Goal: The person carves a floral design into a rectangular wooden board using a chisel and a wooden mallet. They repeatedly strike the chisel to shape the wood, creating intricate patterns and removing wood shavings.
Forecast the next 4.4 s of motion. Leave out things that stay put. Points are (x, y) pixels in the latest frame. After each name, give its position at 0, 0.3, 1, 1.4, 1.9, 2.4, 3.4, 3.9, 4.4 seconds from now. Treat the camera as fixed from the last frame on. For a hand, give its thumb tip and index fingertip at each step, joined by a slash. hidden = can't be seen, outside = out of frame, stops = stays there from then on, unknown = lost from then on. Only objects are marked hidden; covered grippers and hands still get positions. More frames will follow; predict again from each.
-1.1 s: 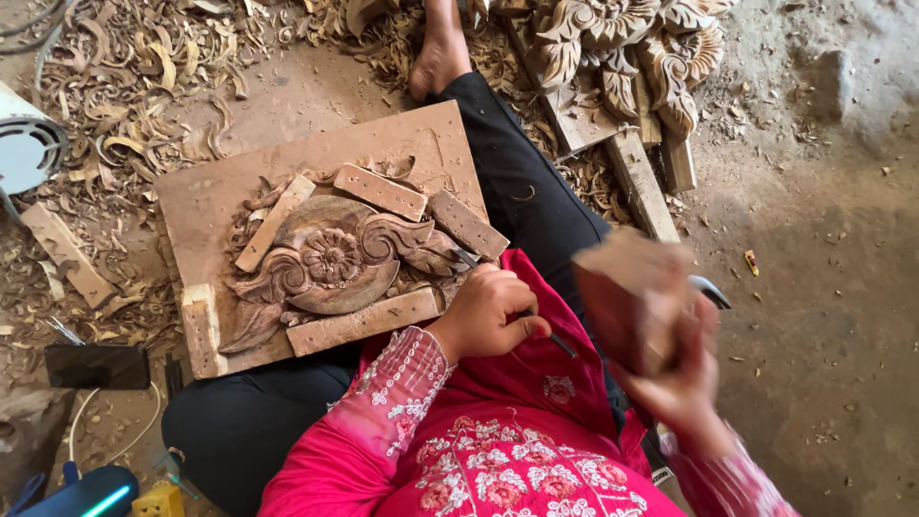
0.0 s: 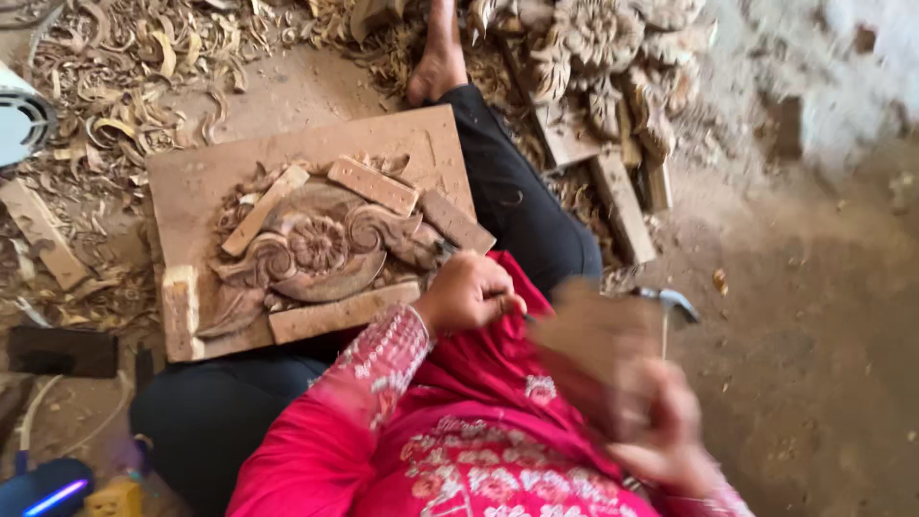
thin metal chisel: (492, 290) (473, 264) (421, 194) (434, 160) (473, 169) (511, 183) (517, 258) (520, 302) (524, 291)
wooden block mallet: (603, 359) (563, 318) (587, 298) (582, 298) (582, 288) (621, 91) (600, 275) (605, 273) (739, 395)
left hand: (522, 307)/(503, 305) (501, 264)/(496, 271) (445, 202)/(448, 203) (451, 181)/(441, 177) (479, 190)/(471, 174) (494, 211)/(498, 180) (445, 249)/(464, 267) (555, 337)/(525, 323) (552, 303)/(529, 305)
right hand: (571, 419)/(593, 368) (580, 402)/(628, 330) (574, 356)/(609, 295) (570, 356)/(608, 297) (577, 340)/(625, 276) (623, 155)/(671, 69) (577, 330)/(650, 269) (583, 327)/(653, 265) (611, 408)/(690, 320)

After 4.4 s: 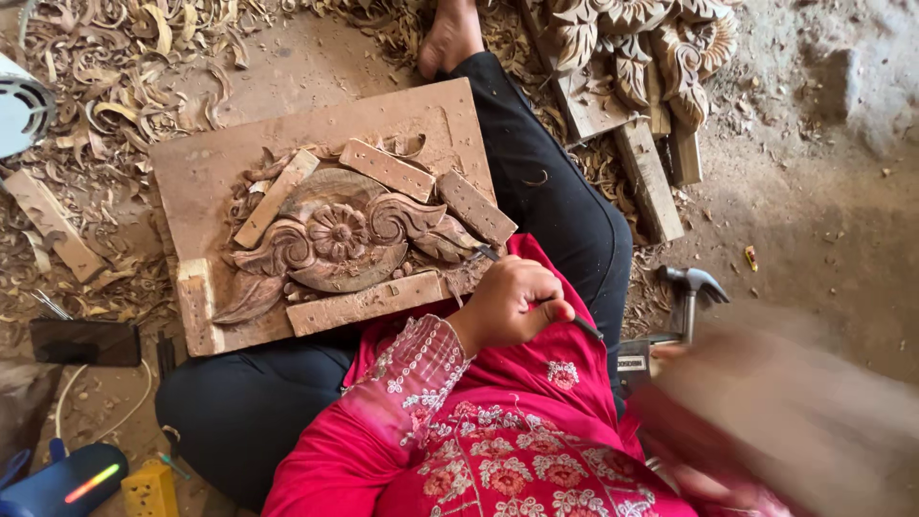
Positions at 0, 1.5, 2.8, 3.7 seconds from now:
thin metal chisel: (543, 296) (402, 230) (416, 317) (361, 334)
wooden block mallet: (761, 409) (627, 284) (663, 255) (666, 252)
left hand: (572, 311)/(546, 310) (410, 233)/(392, 200) (418, 319)/(421, 300) (406, 357)/(398, 350)
right hand: (627, 415)/(713, 331) (605, 340)/(669, 279) (634, 308)/(711, 251) (635, 306)/(710, 245)

